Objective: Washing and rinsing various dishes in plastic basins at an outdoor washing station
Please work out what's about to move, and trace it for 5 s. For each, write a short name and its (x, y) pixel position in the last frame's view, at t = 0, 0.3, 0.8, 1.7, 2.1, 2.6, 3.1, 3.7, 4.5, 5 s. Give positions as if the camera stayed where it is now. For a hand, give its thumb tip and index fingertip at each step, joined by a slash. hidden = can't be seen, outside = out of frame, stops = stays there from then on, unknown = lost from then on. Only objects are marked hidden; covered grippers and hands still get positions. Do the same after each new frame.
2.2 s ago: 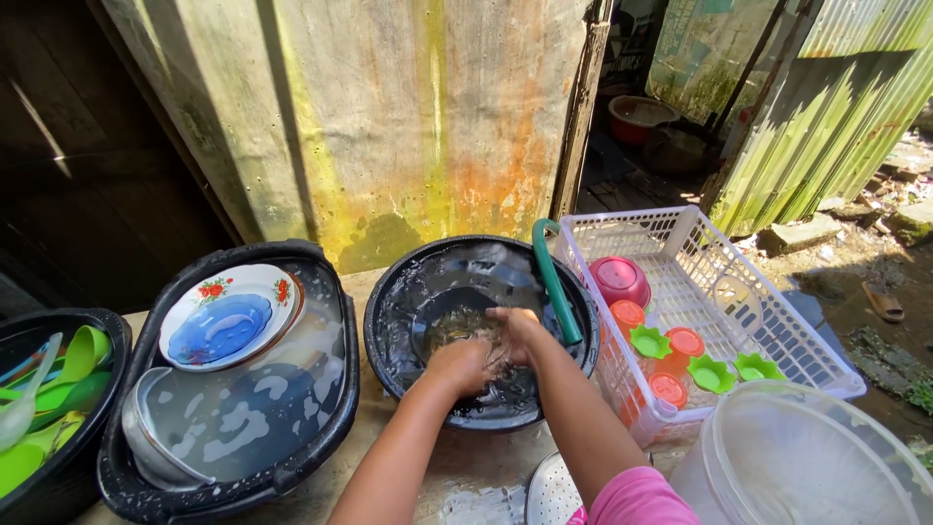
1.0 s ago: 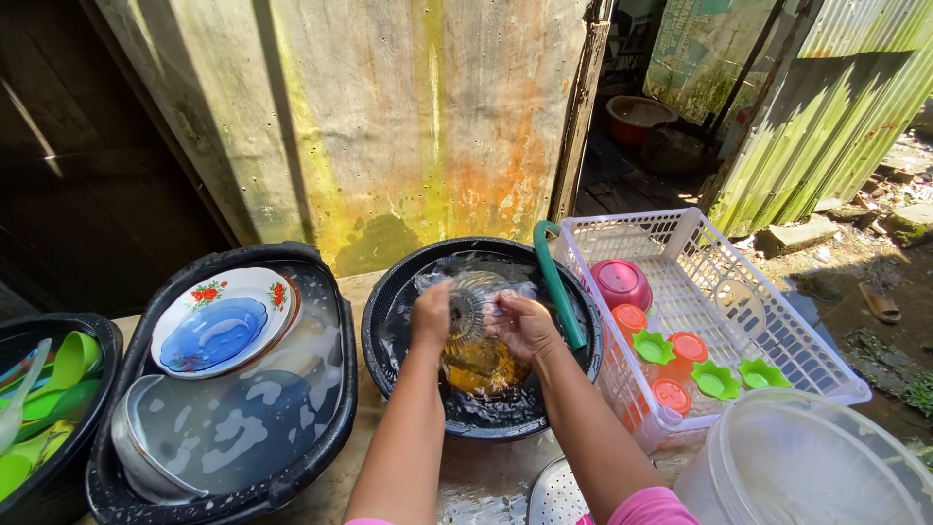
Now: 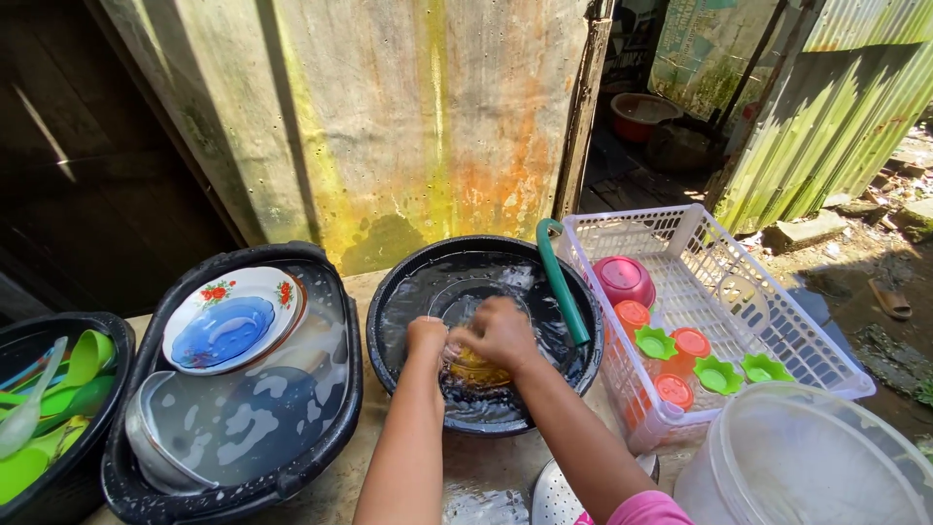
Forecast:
clear glass dish: (461, 324) (463, 295) (476, 263) (628, 266) (619, 274) stops
amber glass dish: (480, 365) (480, 365) (480, 365) (480, 365) (480, 365) (486, 353) (476, 312) (479, 305) (470, 311) (465, 309)
left hand: (442, 326)/(449, 324) (442, 314)/(441, 307) (436, 278)/(448, 291) (463, 287)/(451, 294) (471, 306)/(456, 310) (449, 319)/(449, 315) (435, 304)/(438, 302) (484, 334)/(478, 320) (425, 270)/(455, 262) (391, 266)/(456, 262)
right hand: (453, 337)/(476, 332) (477, 308)/(499, 284) (507, 304)/(538, 253) (628, 272)/(612, 244) (611, 293)/(597, 270) (541, 251)/(533, 241) (502, 318)/(506, 318) (500, 331)/(499, 307) (490, 326)/(483, 318) (477, 325)/(479, 326)

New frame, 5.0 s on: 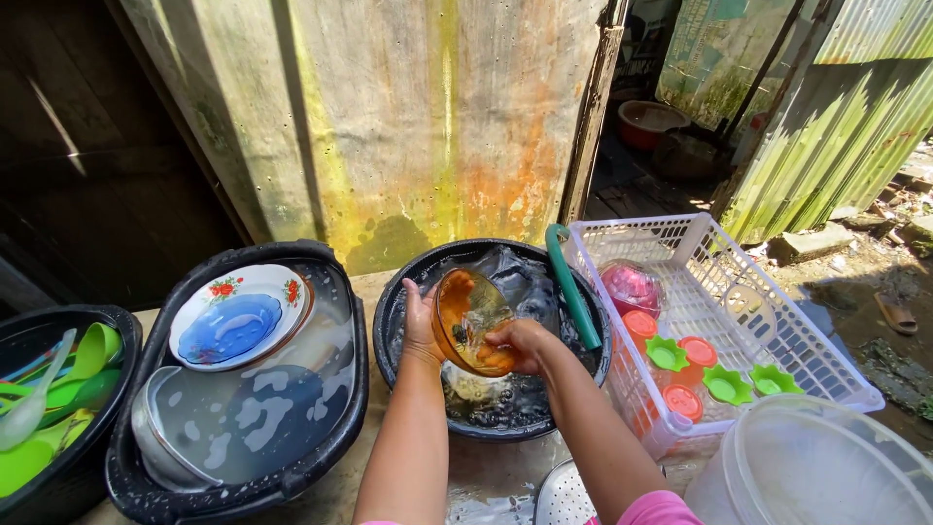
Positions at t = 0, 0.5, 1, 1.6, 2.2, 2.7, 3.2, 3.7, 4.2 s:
amber glass dish: (474, 322) (485, 335) (500, 343) (485, 322) (531, 236) (649, 232) (630, 258) (613, 269) (640, 271)
stainless steel bowl: (474, 384) (474, 384) (474, 384) (474, 384) (474, 384) (474, 384) (474, 384) (485, 362) (488, 362)
left hand: (399, 277)/(466, 274) (457, 327)/(451, 318) (511, 343)/(491, 310) (444, 339)/(425, 329) (452, 281)/(442, 285) (483, 287)/(459, 281) (481, 307)/(461, 297) (472, 317)/(460, 311) (456, 336)/(449, 337)
right hand: (484, 338)/(486, 338) (512, 329)/(508, 314) (505, 322)/(505, 322) (504, 332)/(505, 327) (545, 274)/(569, 238) (670, 260)/(650, 221) (634, 276)/(615, 252) (626, 294)/(607, 256) (623, 228)/(619, 206)

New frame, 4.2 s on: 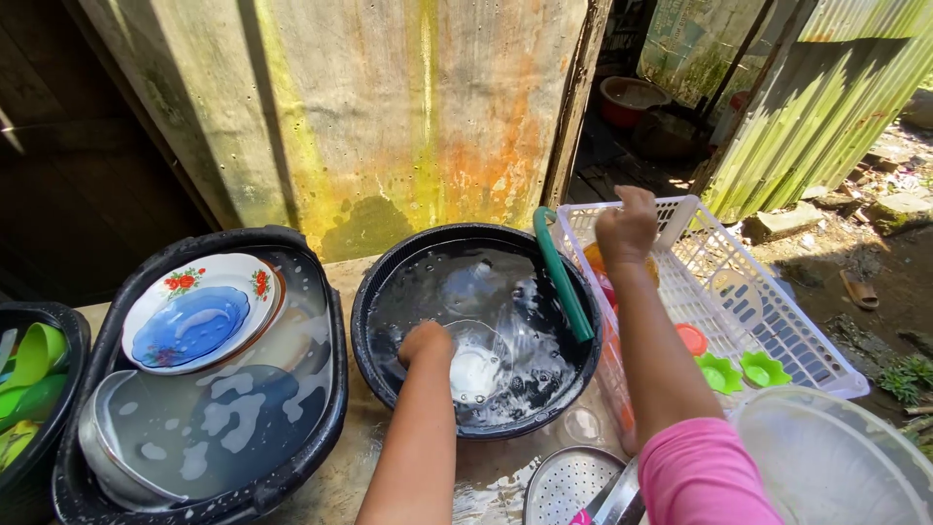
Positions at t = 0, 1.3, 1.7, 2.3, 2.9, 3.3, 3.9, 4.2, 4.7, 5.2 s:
stainless steel bowl: (469, 363) (476, 302) (467, 316) (442, 307) (588, 195) (669, 236) (616, 250) (605, 241) stops
left hand: (435, 334)/(428, 334) (479, 338)/(477, 332) (438, 328)/(428, 328) (450, 295)/(445, 293) (445, 275)/(441, 274) (462, 284)/(453, 277) (446, 284)/(438, 283) (413, 299)/(411, 299) (432, 307)/(430, 308) (450, 303)/(442, 306)
right hand: (612, 217)/(609, 194) (495, 284)/(500, 274) (482, 318)/(487, 313) (486, 284)/(462, 286) (617, 208)/(609, 201) (704, 232)/(700, 249) (626, 245)/(658, 255) (549, 213)/(553, 209) (474, 319)/(475, 321) (439, 336)/(444, 326)

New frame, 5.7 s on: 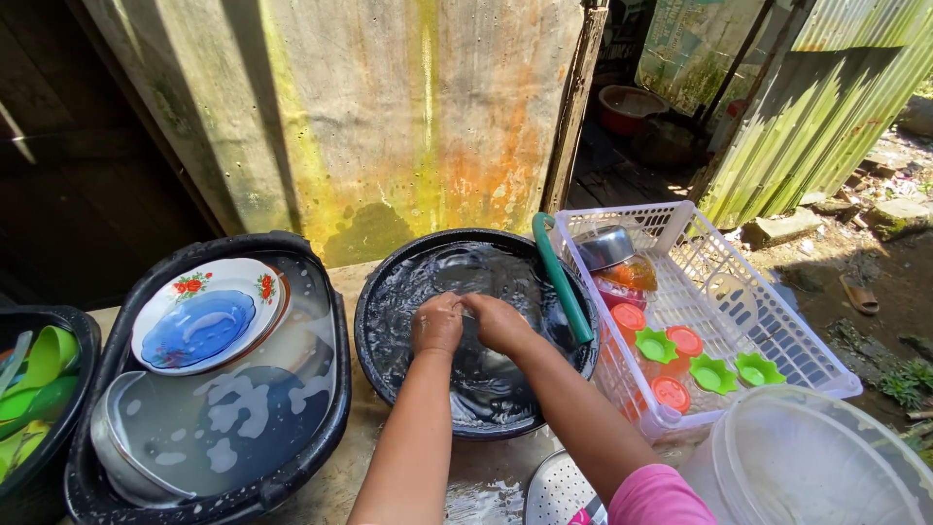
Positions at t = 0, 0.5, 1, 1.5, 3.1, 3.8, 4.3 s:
small clear glass bowl: (464, 319) (458, 307) (455, 308) (445, 289) (686, 312) (690, 320) (694, 328)
left hand: (456, 300)/(455, 306) (439, 311)/(441, 307) (425, 292)/(426, 289) (441, 294)/(439, 279) (450, 282)/(451, 286) (481, 331)/(470, 327) (457, 386)/(451, 375)
right hand: (475, 316)/(455, 300) (466, 310)/(471, 286) (478, 315)/(474, 303) (471, 301)/(471, 261) (657, 322)/(691, 293) (694, 278)/(704, 280) (476, 310)/(484, 307)

